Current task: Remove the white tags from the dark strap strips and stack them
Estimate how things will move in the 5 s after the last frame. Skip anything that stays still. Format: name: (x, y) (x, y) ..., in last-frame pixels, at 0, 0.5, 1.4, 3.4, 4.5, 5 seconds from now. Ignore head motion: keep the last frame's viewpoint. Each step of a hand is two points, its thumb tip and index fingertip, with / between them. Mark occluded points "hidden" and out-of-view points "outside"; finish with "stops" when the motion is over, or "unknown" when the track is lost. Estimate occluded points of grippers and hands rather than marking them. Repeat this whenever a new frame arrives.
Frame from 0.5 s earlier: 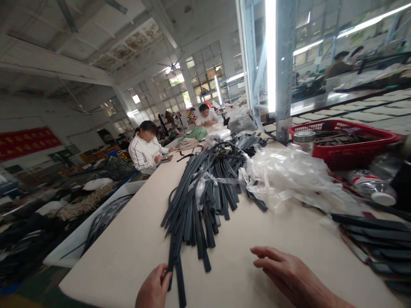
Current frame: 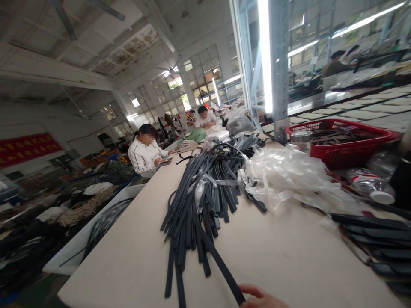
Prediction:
dark strap strip: (228, 244) (320, 236) (284, 245) outside hidden hidden
translucent white plastic sleeve: (198, 192) (198, 192) (220, 196) (219, 225) hidden hidden

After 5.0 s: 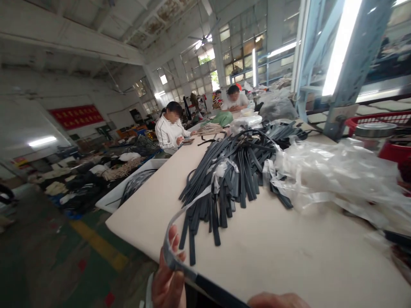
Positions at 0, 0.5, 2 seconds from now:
dark strap strip: hidden (204, 298) (210, 291)
translucent white plastic sleeve: hidden (99, 265) (186, 286)

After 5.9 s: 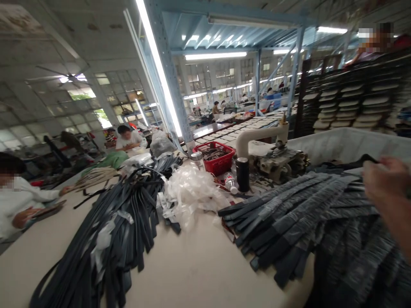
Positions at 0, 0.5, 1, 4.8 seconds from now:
translucent white plastic sleeve: hidden hidden (131, 277) outside
right hand: (362, 161)/(374, 154) (196, 217)/(184, 207) (133, 258)/(122, 264) unknown

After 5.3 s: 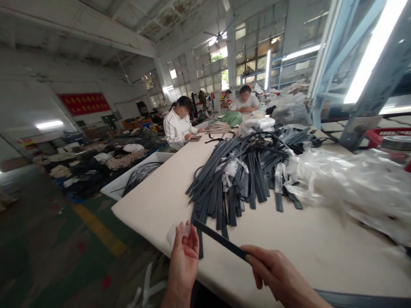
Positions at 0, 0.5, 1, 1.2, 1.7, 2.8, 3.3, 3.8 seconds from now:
dark strap strip: (238, 251) (232, 264) (227, 265) (224, 265) (213, 268) (206, 279) (218, 278) (208, 293)
translucent white plastic sleeve: (176, 234) (174, 241) (172, 241) (172, 242) (164, 256) (171, 265) (187, 270) (185, 275)
left hand: (182, 230)/(184, 226) (182, 234)/(183, 230) (178, 238)/(179, 234) (178, 239)/(178, 235) (180, 260)/(181, 256) (193, 271)/(198, 265) (195, 269)/(198, 264) (191, 276)/(196, 271)
right hand: (243, 254)/(235, 258) (241, 269)/(242, 287) (238, 270)/(237, 288) (234, 267)/(234, 286) (224, 262)/(215, 247) (213, 273)/(203, 261) (223, 284)/(210, 268) outside

